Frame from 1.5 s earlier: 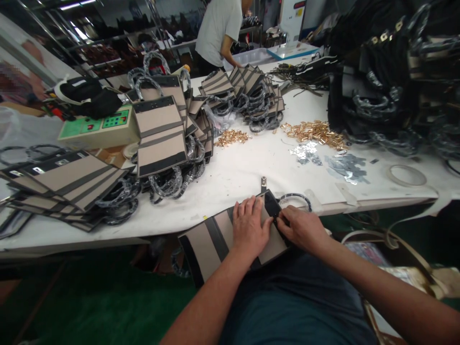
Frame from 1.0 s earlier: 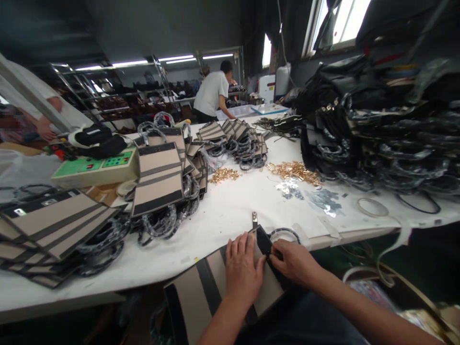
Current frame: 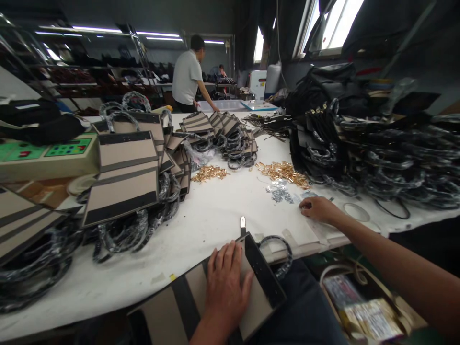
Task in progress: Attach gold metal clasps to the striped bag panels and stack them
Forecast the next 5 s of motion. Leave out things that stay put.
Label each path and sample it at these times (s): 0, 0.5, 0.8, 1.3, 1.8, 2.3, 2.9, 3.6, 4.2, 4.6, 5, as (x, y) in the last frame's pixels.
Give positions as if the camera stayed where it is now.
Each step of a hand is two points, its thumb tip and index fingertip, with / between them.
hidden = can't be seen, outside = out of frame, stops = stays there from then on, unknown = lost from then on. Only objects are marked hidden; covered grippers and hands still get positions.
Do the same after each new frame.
striped beige and black bag panel: (207, 299) (213, 309) (214, 313) (214, 314) (215, 314) (215, 312) (215, 310) (215, 310) (211, 306) (210, 296) (207, 294)
narrow silver backing plate: (300, 207) (268, 244) (246, 248) (244, 250) (247, 248) (248, 248) (247, 248) (247, 248) (247, 244) (248, 243) (249, 241)
left hand: (247, 269)/(242, 246) (251, 276)/(244, 249) (253, 277)/(243, 249) (252, 276)/(241, 248) (246, 254)/(246, 249) (245, 254)/(246, 248) (245, 254)/(246, 250) (245, 253)/(247, 248) (242, 251)/(248, 246) (242, 247)/(248, 245) (246, 246)/(249, 244)
right hand: (305, 211)/(300, 208) (274, 237)/(278, 241) (247, 250)/(248, 246) (249, 249)/(249, 250) (253, 248)/(251, 245) (256, 249)/(249, 250) (249, 244)/(249, 247) (247, 248)/(245, 243) (253, 246)/(246, 237) (280, 205)/(280, 203) (289, 201)/(289, 198)

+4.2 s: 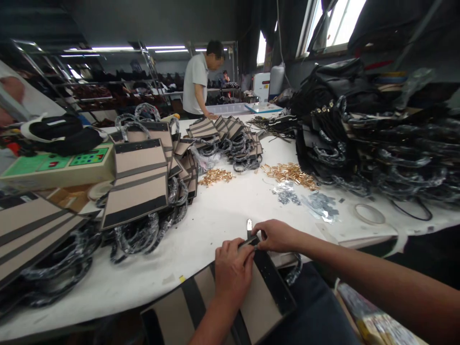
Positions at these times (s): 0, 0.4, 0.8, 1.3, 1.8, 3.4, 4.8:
striped beige and black bag panel: (219, 307) (218, 297) (216, 295) (220, 302) (219, 308) (224, 303) hidden
dark-handled metal hand tool: hidden hidden hidden hidden hidden (258, 230) (244, 237)
square silver backing plate: hidden hidden (295, 198) (275, 252) (264, 272) (266, 270) hidden
right hand: (260, 248)/(253, 239) (287, 207)/(286, 205) (296, 202)/(296, 199) (278, 248)/(281, 249) (264, 271)/(267, 272) (245, 221)/(254, 235) (230, 229)/(245, 245)

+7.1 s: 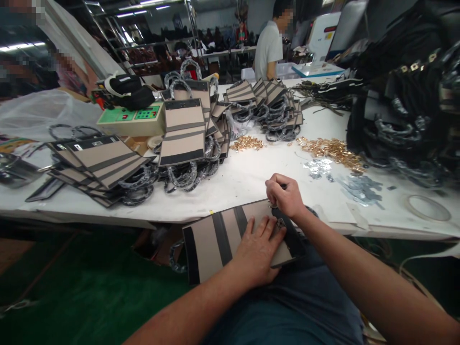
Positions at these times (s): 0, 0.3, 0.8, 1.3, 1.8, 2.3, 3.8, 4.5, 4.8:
striped beige and black bag panel: (241, 240) (242, 238) (243, 239) (240, 241) (238, 239) (237, 238) (285, 327) (320, 273) (331, 250)
dark-handled metal hand tool: (279, 195) (280, 195) (299, 209) (283, 213) (284, 216) (269, 225) (316, 235) (366, 210) (270, 192)
narrow silver backing plate: hidden hidden (275, 205) (272, 206) (273, 207) hidden hidden hidden (259, 270)
square silver backing plate: (280, 220) (280, 220) (281, 224) (279, 225) (281, 228) hidden hidden hidden (265, 242)
right hand: (266, 182)/(274, 194) (267, 181)/(276, 195) (313, 185)/(315, 198) (270, 201)/(279, 218) (278, 200)/(286, 216) (255, 218)/(265, 229) (354, 297)/(332, 280) (348, 186)/(347, 172) (262, 214)/(261, 210)

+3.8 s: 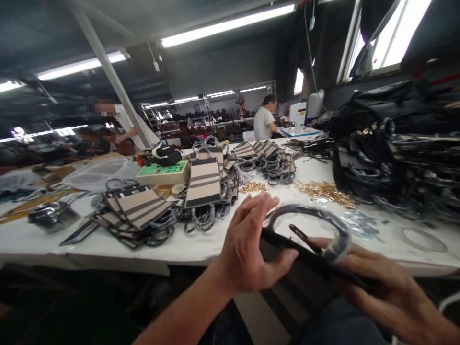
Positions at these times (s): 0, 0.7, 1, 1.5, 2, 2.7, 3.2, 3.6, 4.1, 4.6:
striped beige and black bag panel: (291, 283) (315, 267) (329, 263) (308, 256) (316, 258) (312, 256) (307, 256) (306, 258) (314, 261) (329, 266)
dark-handled metal hand tool: (305, 240) (331, 223) (278, 222) (270, 227) (282, 227) (273, 237) (265, 236) (265, 231) (288, 234) (315, 246)
narrow silver backing plate: hidden hidden (278, 290) (273, 280) (276, 279) (275, 280) (274, 281) (274, 277) (276, 280) (279, 280)
square silver backing plate: hidden hidden (280, 265) (272, 258) (274, 256) (274, 258) (273, 259) (271, 256) (273, 257) (276, 258)
left hand: (293, 254)/(274, 198) (290, 274)/(293, 256) (278, 272)/(283, 278) (273, 260)/(277, 278) (276, 257)/(281, 263) (275, 255)/(279, 261) (274, 256)/(277, 262) (273, 256)/(279, 263) (275, 258)/(281, 264) (259, 264)/(256, 258)
right hand: (336, 279)/(317, 263) (317, 209)/(318, 202) (275, 240)/(273, 237) (268, 236)/(267, 238) (277, 214)/(285, 227) (263, 231)/(272, 243) (252, 232)/(264, 245) (264, 221)/(274, 236) (277, 235)/(280, 239) (281, 241)/(277, 238)

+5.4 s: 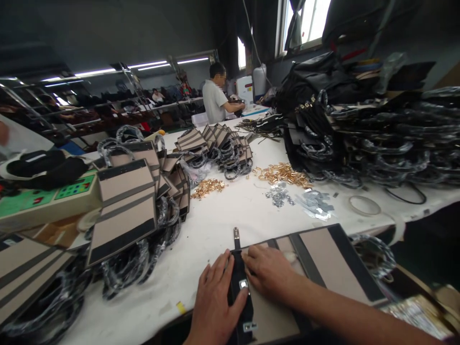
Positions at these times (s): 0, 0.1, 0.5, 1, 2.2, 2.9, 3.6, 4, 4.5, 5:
striped beige and black bag panel: (302, 276) (301, 275) (297, 270) (297, 276) (293, 293) (292, 305) (288, 300) (289, 301) (289, 303) (293, 313)
dark-handled metal hand tool: (282, 257) (283, 256) (282, 254) (280, 255) hidden (232, 253) (234, 253) (237, 252) (238, 254) (243, 256)
narrow silver backing plate: (249, 327) (250, 326) (250, 319) (249, 323) (248, 337) (250, 342) (250, 342) (249, 341) (249, 342) outside
square silver backing plate: (244, 285) (243, 285) (244, 282) (243, 284) (242, 295) (242, 298) (243, 297) (242, 295) (242, 297) (243, 306)
narrow silver backing plate: hidden hidden hidden hidden (307, 208) (233, 272) (235, 271) stops
left hand: (238, 287)/(235, 257) (239, 287)/(235, 256) (243, 286)/(238, 253) (243, 287)/(238, 256) (248, 299)/(234, 263) (249, 305)/(233, 265) (250, 304)/(233, 263) (250, 305)/(234, 263) (249, 305)/(233, 263) (241, 291)/(230, 261)
right hand: (248, 269)/(245, 265) (248, 268)/(245, 264) (246, 272)/(242, 260) (244, 271)/(241, 260) (307, 214)/(308, 214) (231, 272)/(233, 271) (232, 270)/(234, 272) (236, 267)/(236, 269) (235, 268)/(236, 270) (240, 266)/(242, 267)

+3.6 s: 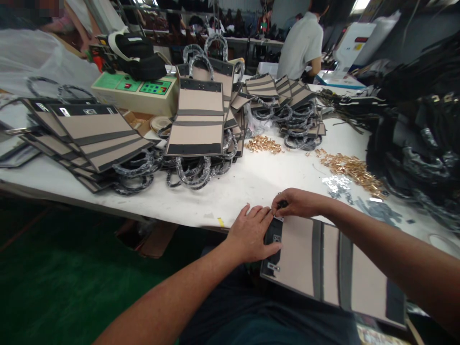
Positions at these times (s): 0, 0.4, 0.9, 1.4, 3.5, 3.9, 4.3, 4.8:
striped beige and black bag panel: (329, 264) (330, 264) (330, 266) (330, 274) (335, 273) (335, 272) (333, 273) (331, 275)
dark-handled metal hand tool: (283, 204) (284, 206) (285, 207) (287, 212) (295, 202) (310, 205) (295, 204) (283, 202)
left hand: (282, 246)/(276, 212) (282, 247)/(277, 212) (282, 247)/(277, 211) (278, 234)/(273, 209) (279, 217)/(273, 214) (278, 218)/(271, 216) (278, 217)/(272, 214) (278, 211)/(272, 211)
right hand: (277, 216)/(275, 218) (279, 215)/(275, 217) (279, 216)/(277, 218) (281, 217)/(281, 219) (288, 182)/(294, 201) (307, 185)/(309, 203) (291, 180)/(297, 200) (271, 187)/(282, 203)

